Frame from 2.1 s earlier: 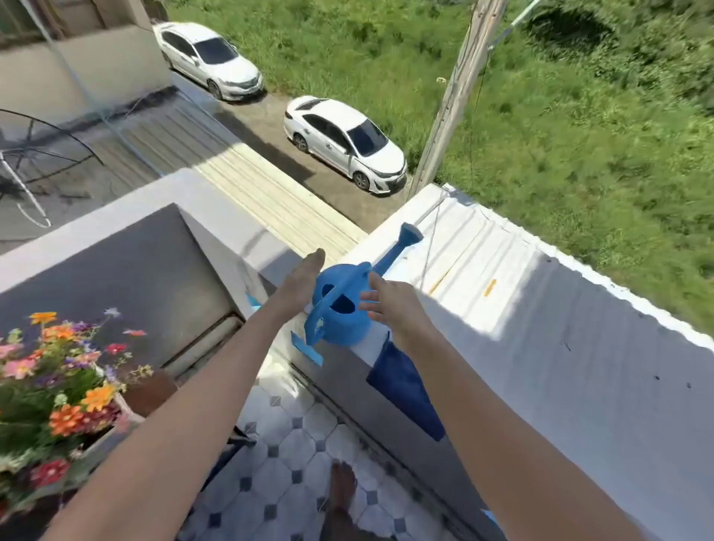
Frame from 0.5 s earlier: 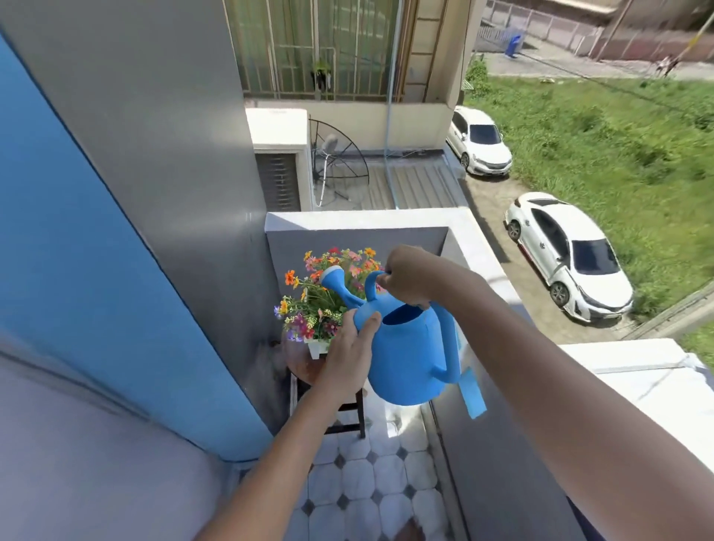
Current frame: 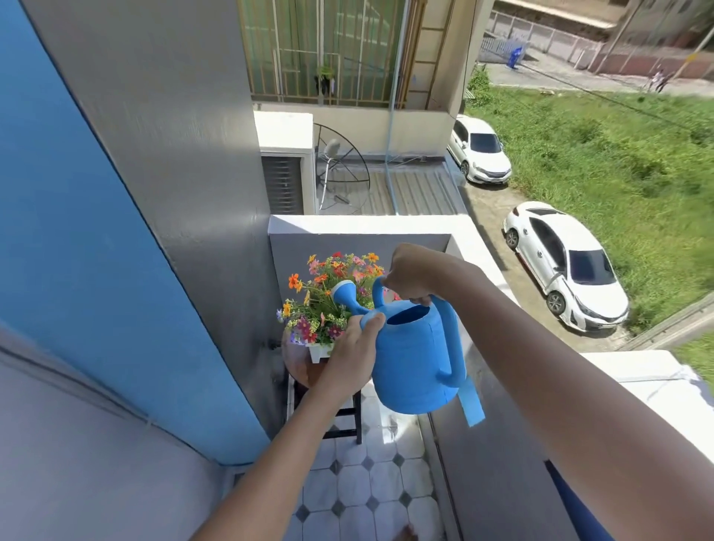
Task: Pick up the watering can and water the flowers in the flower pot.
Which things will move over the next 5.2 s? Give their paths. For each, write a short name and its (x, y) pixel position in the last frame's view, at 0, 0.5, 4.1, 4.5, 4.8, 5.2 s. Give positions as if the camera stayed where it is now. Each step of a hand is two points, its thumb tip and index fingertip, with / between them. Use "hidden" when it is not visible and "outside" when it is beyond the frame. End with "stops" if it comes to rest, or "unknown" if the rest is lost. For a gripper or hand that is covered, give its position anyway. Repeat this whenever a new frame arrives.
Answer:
blue watering can: (411, 354) (439, 346) (410, 340) (407, 346) (414, 346) (466, 359)
left hand: (381, 309)/(383, 320) (410, 300)/(409, 315) (384, 296)/(383, 304) (385, 298)/(385, 304) (404, 308)/(399, 303) (473, 333)/(462, 333)
right hand: (397, 283)/(408, 301) (435, 280)/(433, 280) (402, 255)/(408, 265) (403, 268)/(417, 277) (418, 284)/(428, 313) (502, 328)/(489, 336)

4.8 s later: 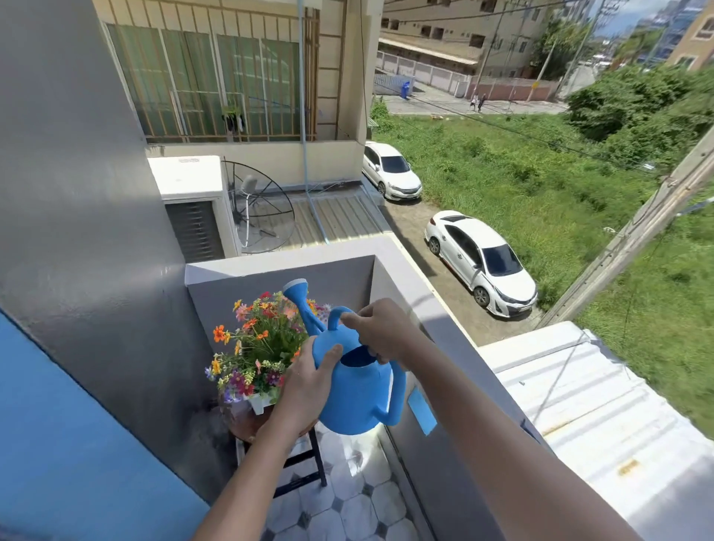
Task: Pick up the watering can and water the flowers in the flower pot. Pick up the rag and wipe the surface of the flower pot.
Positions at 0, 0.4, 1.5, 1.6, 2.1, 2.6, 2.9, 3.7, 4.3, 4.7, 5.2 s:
blue watering can: (355, 377) (405, 378) (495, 365) stops
white pot of colorful flowers: (261, 357) (261, 357) (261, 357) (261, 357) (261, 357) (261, 357) (261, 357) (278, 356) (297, 292) (287, 261) (278, 263)
dark blue rag: (531, 431) (531, 431) (531, 431) (531, 431) (545, 465) (478, 434) (369, 426) (333, 381) (350, 294) (336, 273) (316, 281)
left hand: (338, 343)/(333, 337) (407, 352)/(398, 353) (497, 335)/(489, 335) (502, 324)/(495, 322) (526, 450)/(503, 433) (450, 425)/(452, 427) (329, 386)/(333, 394) (283, 376)/(296, 375) (301, 325)/(304, 325) (288, 291)/(293, 292) (276, 289)/(279, 290)
right hand: (348, 317)/(362, 342) (430, 342)/(421, 352) (525, 351)/(516, 346) (539, 366)/(532, 360) (551, 479)/(568, 468) (489, 453)/(492, 464) (387, 405)/(391, 412) (343, 377)/(340, 370) (345, 299)/(342, 307) (327, 282)/(326, 295) (317, 278)/(318, 289)

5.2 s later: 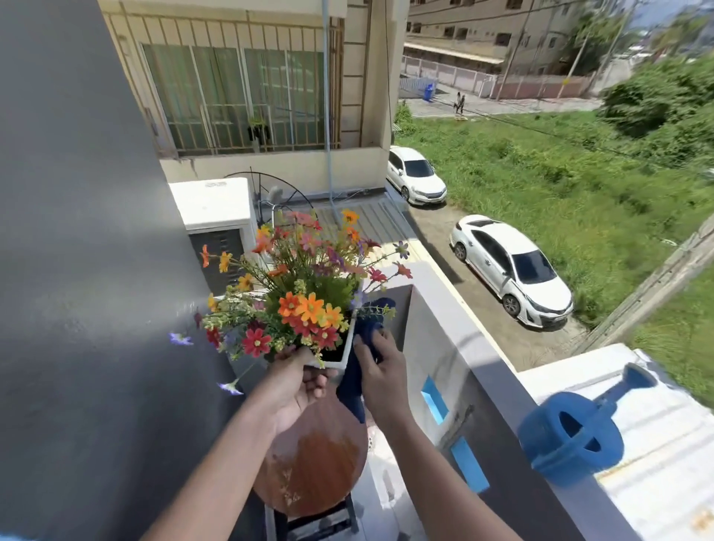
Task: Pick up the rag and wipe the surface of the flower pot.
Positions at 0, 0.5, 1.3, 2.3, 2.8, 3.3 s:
white pot of colorful flowers: (307, 303) (306, 295) (316, 304) (305, 290) (316, 289) (319, 294)
dark blue rag: (359, 351) (362, 347) (379, 319) (350, 355) (371, 328) (374, 325)
left hand: (310, 357)/(315, 362) (313, 352)/(323, 367) (324, 363)/(322, 367) (315, 340)/(327, 346) (320, 340)/(319, 347) (321, 349)/(324, 354)
right hand: (358, 340)/(361, 359) (358, 349)/(356, 360) (381, 317)/(389, 327) (359, 319)/(360, 338) (371, 324)/(370, 339) (384, 305)/(389, 308)

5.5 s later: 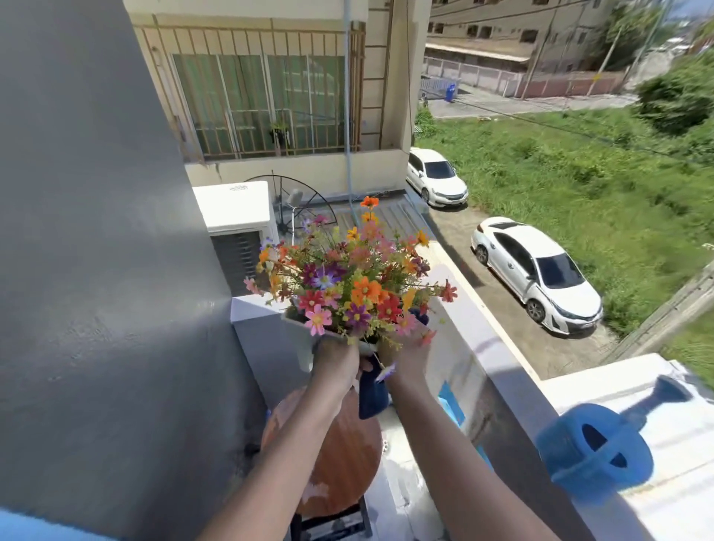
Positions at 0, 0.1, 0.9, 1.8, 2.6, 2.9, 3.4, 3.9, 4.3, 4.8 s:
white pot of colorful flowers: (351, 284) (348, 288) (317, 275) (315, 279) (321, 276) (316, 271) (333, 278) (346, 290) (350, 286) (334, 279)
dark blue rag: (374, 388) (361, 396) (371, 331) (373, 352) (390, 329) (372, 339) (415, 298) (407, 361) (400, 364) (385, 330)
left hand: (354, 326)/(369, 353) (347, 342)/(362, 356) (331, 323)/(343, 335) (328, 330)/(337, 328) (330, 330)/(330, 333) (330, 325)/(333, 325) (322, 333)/(329, 341) (297, 322)/(307, 329) (324, 330)/(329, 342) (345, 325)/(361, 351)
right hand: (394, 329)/(402, 322) (379, 341)/(379, 320) (361, 332)/(370, 358) (373, 338)/(383, 359) (395, 313)/(393, 327) (373, 328)/(379, 349) (416, 263)/(417, 286) (400, 308)/(399, 310) (393, 311)/(398, 325) (366, 324)/(380, 338)

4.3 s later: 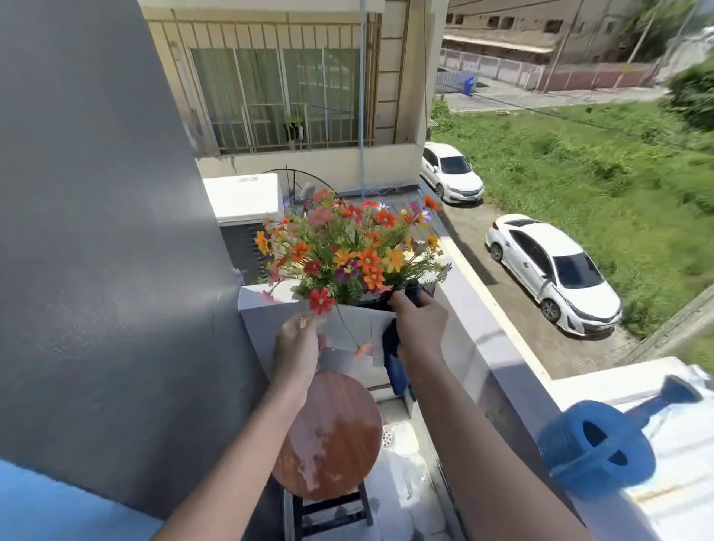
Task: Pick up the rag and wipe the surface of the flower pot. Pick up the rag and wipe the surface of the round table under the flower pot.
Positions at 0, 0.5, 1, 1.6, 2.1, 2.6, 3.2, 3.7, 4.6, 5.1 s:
white pot of colorful flowers: (348, 273) (332, 266) (325, 255) (306, 249) (318, 253) (324, 267) (359, 285) (316, 292) (277, 283) (276, 289)
dark blue rag: (396, 351) (381, 317) (406, 281) (362, 337) (402, 287) (387, 335) (393, 348) (397, 357) (338, 376) (284, 416)
left hand: (321, 316)/(326, 328) (343, 312)/(357, 337) (333, 313)/(339, 321) (323, 308)/(330, 314) (328, 314)/(336, 323) (318, 323)/(322, 334) (329, 335)/(338, 349) (298, 343)/(309, 350) (276, 322)/(280, 321) (274, 322)/(276, 324)
right hand: (390, 299)/(395, 314) (363, 311)/(376, 325) (404, 274)/(398, 275) (363, 334)/(374, 346) (395, 298)/(392, 302) (403, 298)/(398, 311) (423, 295)/(410, 291) (404, 341)/(392, 343) (333, 388)/(344, 370) (299, 428)/(293, 415)

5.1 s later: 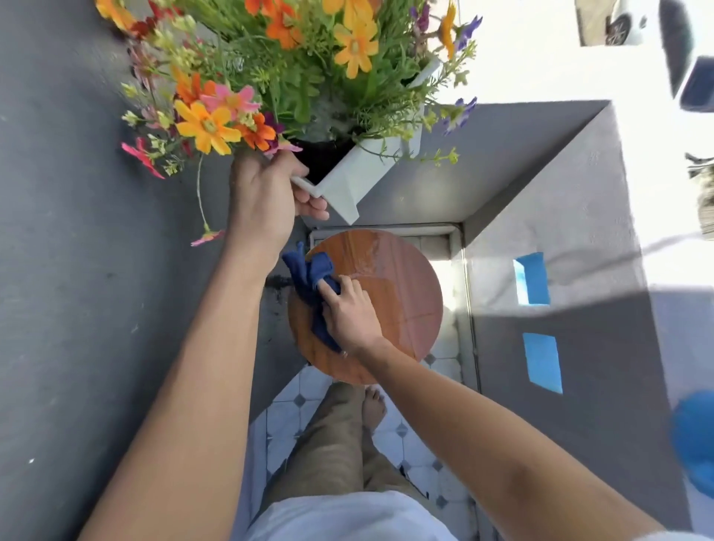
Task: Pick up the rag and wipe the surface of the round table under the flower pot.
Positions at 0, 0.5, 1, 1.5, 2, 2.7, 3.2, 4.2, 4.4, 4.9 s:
white pot of colorful flowers: (301, 89) (318, 108) (329, 130) (333, 160) (322, 161) (321, 138) (316, 137) (307, 144) (306, 148) (313, 169)
dark blue rag: (314, 288) (373, 248) (406, 284) (327, 348) (350, 352) (398, 326) (413, 284) (308, 330) (368, 271) (363, 344)
left hand: (297, 171)/(301, 181) (304, 182)/(308, 187) (314, 201)/(321, 211) (323, 235)/(331, 247) (318, 237)/(324, 246) (319, 222)/(322, 219) (307, 212)/(313, 214) (298, 205)/(301, 213) (296, 204)/(298, 210) (307, 239)/(313, 252)
right hand: (332, 307)/(325, 287) (362, 275)/(369, 255) (407, 297)/(410, 283) (343, 376)/(335, 361) (367, 380)/(358, 364) (404, 325)/(405, 305) (397, 284)/(422, 262) (297, 344)/(280, 322) (363, 261)/(362, 241) (357, 356)/(347, 331)

